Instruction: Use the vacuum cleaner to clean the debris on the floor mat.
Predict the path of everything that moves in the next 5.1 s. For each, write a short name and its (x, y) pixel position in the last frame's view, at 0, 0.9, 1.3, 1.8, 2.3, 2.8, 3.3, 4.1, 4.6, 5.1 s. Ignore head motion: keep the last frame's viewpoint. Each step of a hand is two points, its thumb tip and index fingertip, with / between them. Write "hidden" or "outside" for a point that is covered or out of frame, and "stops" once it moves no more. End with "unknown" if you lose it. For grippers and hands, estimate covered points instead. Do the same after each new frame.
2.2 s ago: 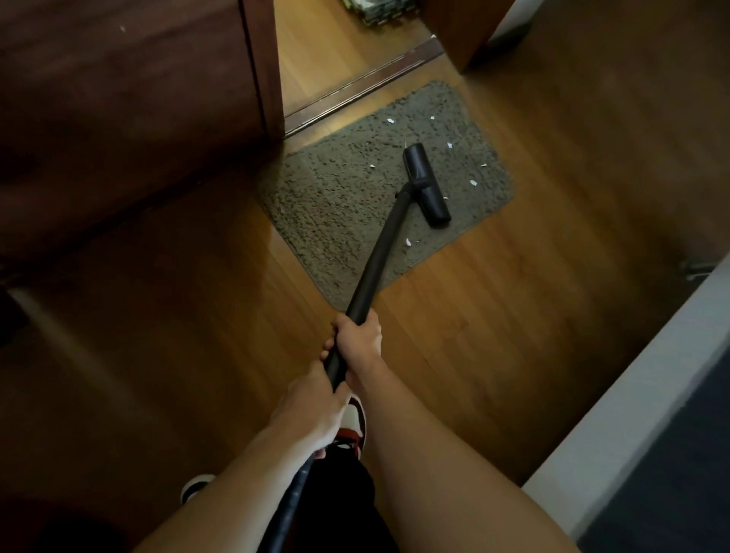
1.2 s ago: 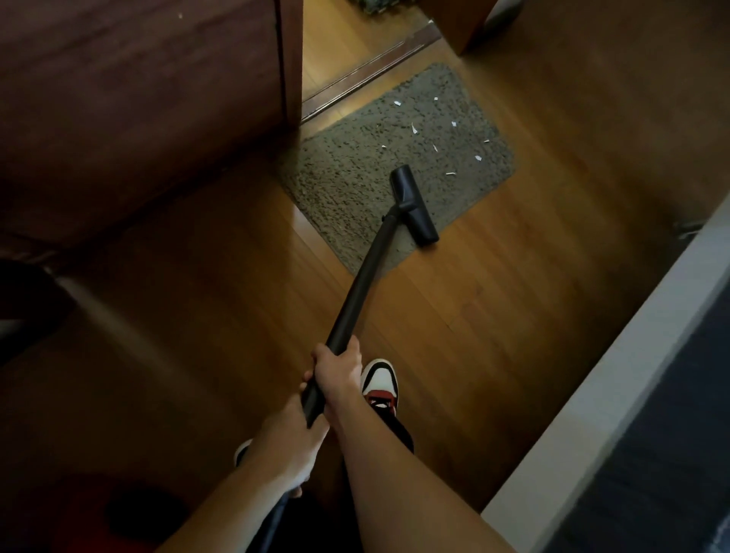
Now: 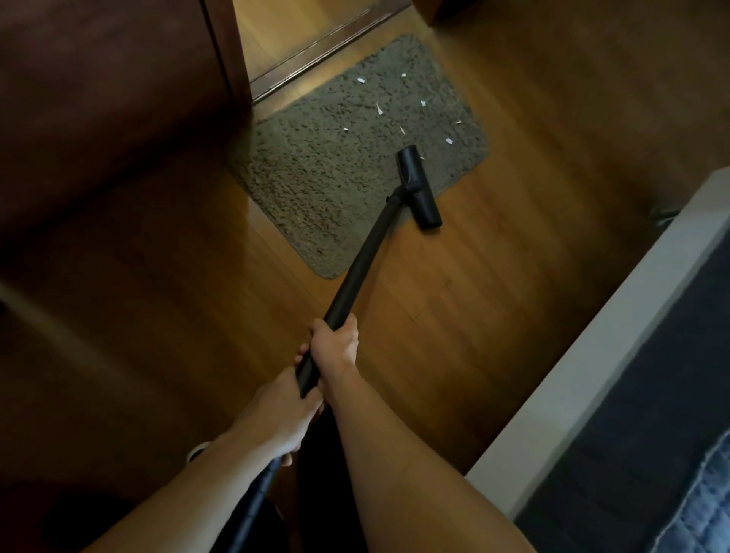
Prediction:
black vacuum wand with floor nozzle: (348, 292) (264, 322) (219, 315) (274, 248) (314, 215) (300, 217) (247, 244) (320, 162) (350, 143) (311, 191)
left hand: (322, 378)/(312, 387) (227, 435)/(226, 443) (187, 433)/(197, 429) (256, 348)/(253, 358) (311, 308)/(306, 307) (292, 306)/(285, 295) (211, 364)/(216, 359) (306, 242)/(307, 252) (339, 219)/(336, 228) (294, 276)/(296, 280)
right hand: (314, 326)/(330, 315) (227, 366)/(258, 345) (183, 360)/(222, 336) (244, 295)/(266, 278) (291, 268)/(311, 248) (278, 267)/(302, 246) (208, 299)/(243, 275) (294, 211)/(317, 199) (324, 189)/(343, 180) (285, 240)/(310, 228)

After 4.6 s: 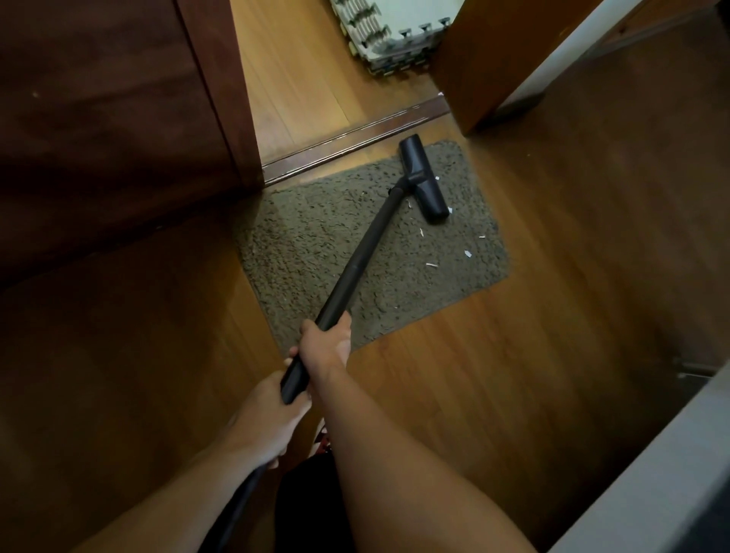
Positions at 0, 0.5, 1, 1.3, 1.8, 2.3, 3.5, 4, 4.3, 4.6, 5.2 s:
black vacuum wand with floor nozzle: (347, 285) (287, 341) (238, 397) (269, 377) (367, 338) (381, 327) (298, 397) (404, 344) (435, 331) (428, 339) (303, 421)
left hand: (310, 389)/(303, 401) (231, 473)/(232, 479) outside/(158, 528) (190, 520)/(185, 519) (315, 446)/(304, 453) (329, 429)/(321, 435) (216, 527)/(212, 486) (357, 449)/(344, 450) (397, 422)/(380, 427) (384, 436)/(372, 442) outside
right hand: (307, 327)/(335, 311) (245, 388)/(283, 367) (182, 445)/(238, 416) (215, 426)/(256, 402) (315, 376)/(335, 363) (333, 366)/(353, 355) (242, 440)/(281, 419) (355, 382)/(371, 371) (384, 364)/(398, 358) (380, 371)/(394, 364) (243, 464)/(276, 443)

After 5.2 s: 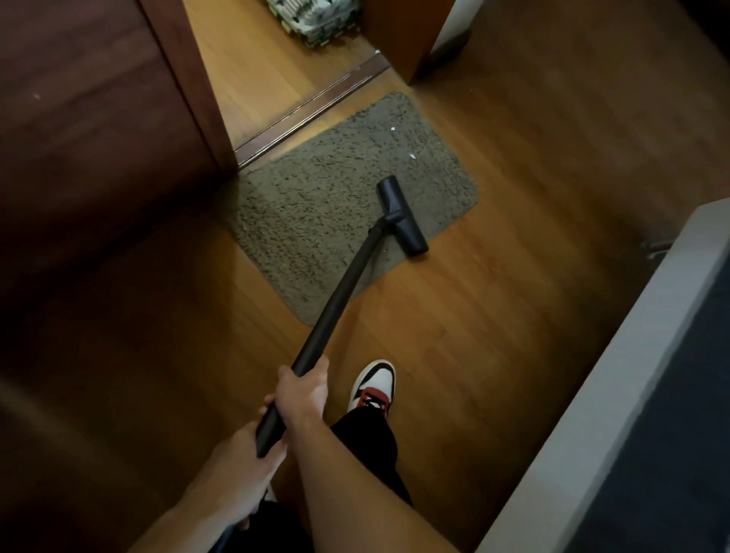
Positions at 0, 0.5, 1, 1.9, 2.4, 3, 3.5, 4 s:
black vacuum wand with floor nozzle: (325, 326) (305, 361) (357, 274) (392, 215) (328, 288) (294, 302) (356, 220) (390, 169)
left hand: (286, 433)/(283, 440) (265, 481)/(257, 459) (335, 374)/(332, 391) (381, 291)/(378, 301) (312, 389)/(309, 401) (276, 409)/(274, 416) (358, 298)/(357, 308) (387, 246)/(385, 255)
right hand: (285, 372)/(308, 357) (265, 413)/(297, 389) (323, 326)/(337, 314) (366, 254)/(376, 248) (298, 336)/(316, 321) (266, 356)/(289, 335) (333, 267)/(345, 258) (367, 218)/(376, 211)

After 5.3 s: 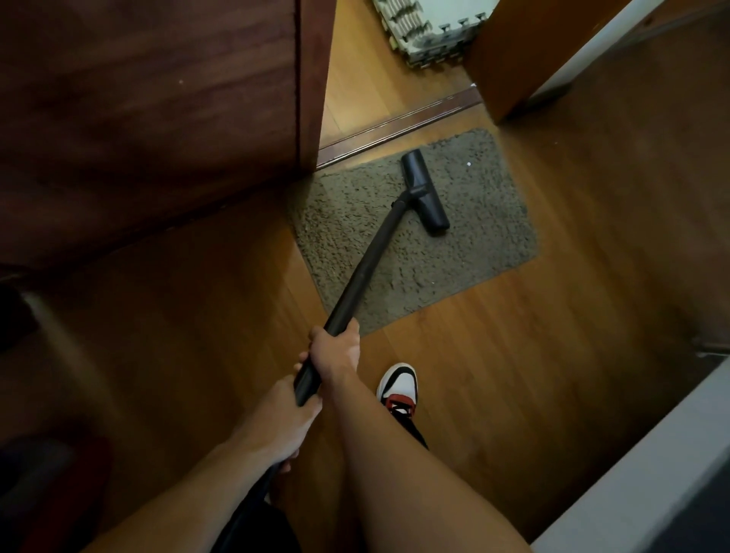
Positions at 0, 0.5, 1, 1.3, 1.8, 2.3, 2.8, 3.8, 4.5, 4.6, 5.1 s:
black vacuum wand with floor nozzle: (354, 292) (422, 239) (462, 216) (450, 243) (379, 302) (365, 342) (488, 307) (347, 414) (379, 384) (396, 365) (455, 286)
left hand: (319, 390)/(314, 401) (400, 321)/(388, 328) (439, 288)/(428, 297) (428, 322)/(418, 330) (345, 403)/(339, 408) (318, 454)/(310, 446) (466, 394)/(449, 394) (291, 536)/(287, 541) (340, 517)/(336, 519) (363, 487)/(359, 494) (437, 385)/(431, 392)
right hand: (315, 335)/(334, 322) (385, 281)/(396, 272) (424, 252)/(433, 247) (413, 281)/(425, 273) (336, 344)/(358, 330) (317, 387)/(341, 370) (445, 345)/(453, 338) (297, 452)/(320, 436) (333, 436)/(350, 422) (353, 414)/(369, 401) (415, 332)/(427, 323)

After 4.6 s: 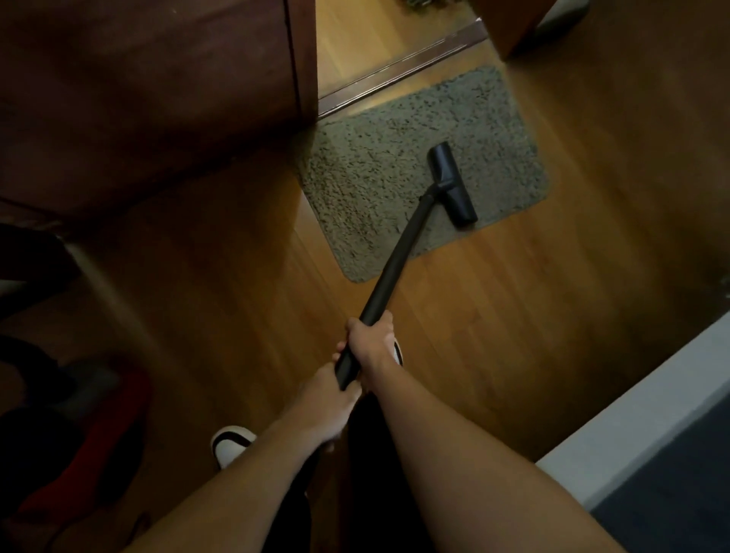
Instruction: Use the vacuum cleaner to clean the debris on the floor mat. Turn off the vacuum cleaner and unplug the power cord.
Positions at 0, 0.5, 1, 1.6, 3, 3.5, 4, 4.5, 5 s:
black vacuum wand with floor nozzle: (389, 278) (446, 205) (369, 247) (236, 365) outside outside outside outside outside
left hand: (358, 378)/(355, 386) (427, 293)/(422, 301) (341, 340)/(333, 330) (186, 475)/(185, 461) outside (56, 539)/outside (78, 505)/(1, 528) (62, 513)/outside outside
right hand: (352, 325)/(367, 316) (410, 253)/(422, 246) (336, 291)/(351, 281) (200, 398)/(223, 397) outside outside outside outside outside

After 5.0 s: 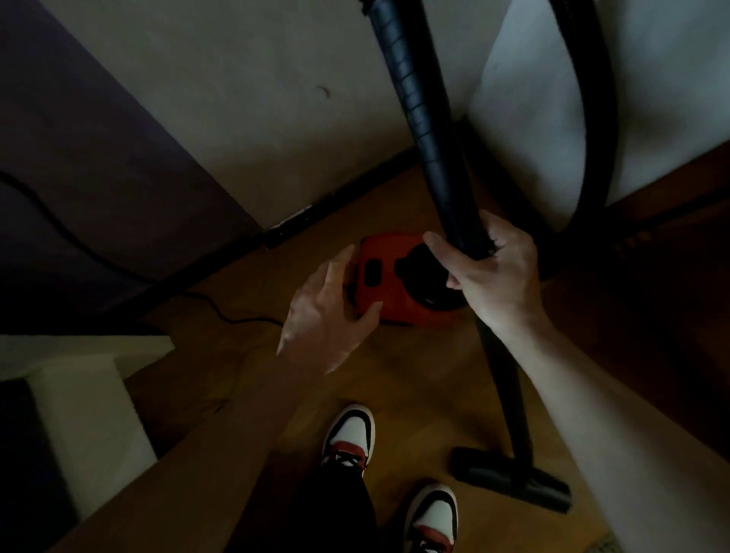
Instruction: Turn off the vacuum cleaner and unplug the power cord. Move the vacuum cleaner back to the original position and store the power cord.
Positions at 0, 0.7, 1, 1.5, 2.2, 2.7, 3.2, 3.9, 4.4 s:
black vacuum wand with floor nozzle: (477, 268) (260, 138) (186, 88) (165, 56) (158, 47) (181, 41) (390, 78) (549, 96) (564, 104)
red canister vacuum body: (413, 278) (413, 278) (413, 278) (413, 278) (413, 278) (413, 278) (413, 278) (374, 275) (370, 282)
black power plug with cord: hidden outside outside outside outside outside (244, 211) hidden hidden
left hand: (384, 303)/(352, 242) (210, 228)/(160, 182) (20, 202)/outside outside outside outside (255, 218)/(254, 213) (408, 249)/(390, 231) (409, 257)/(407, 254)
right hand: (431, 236)/(450, 251) (191, 123)/(229, 150) (106, 73)/(143, 87) (122, 89)/outside (116, 77)/outside (122, 70)/outside (332, 17)/outside (497, 64)/outside (524, 61)/outside

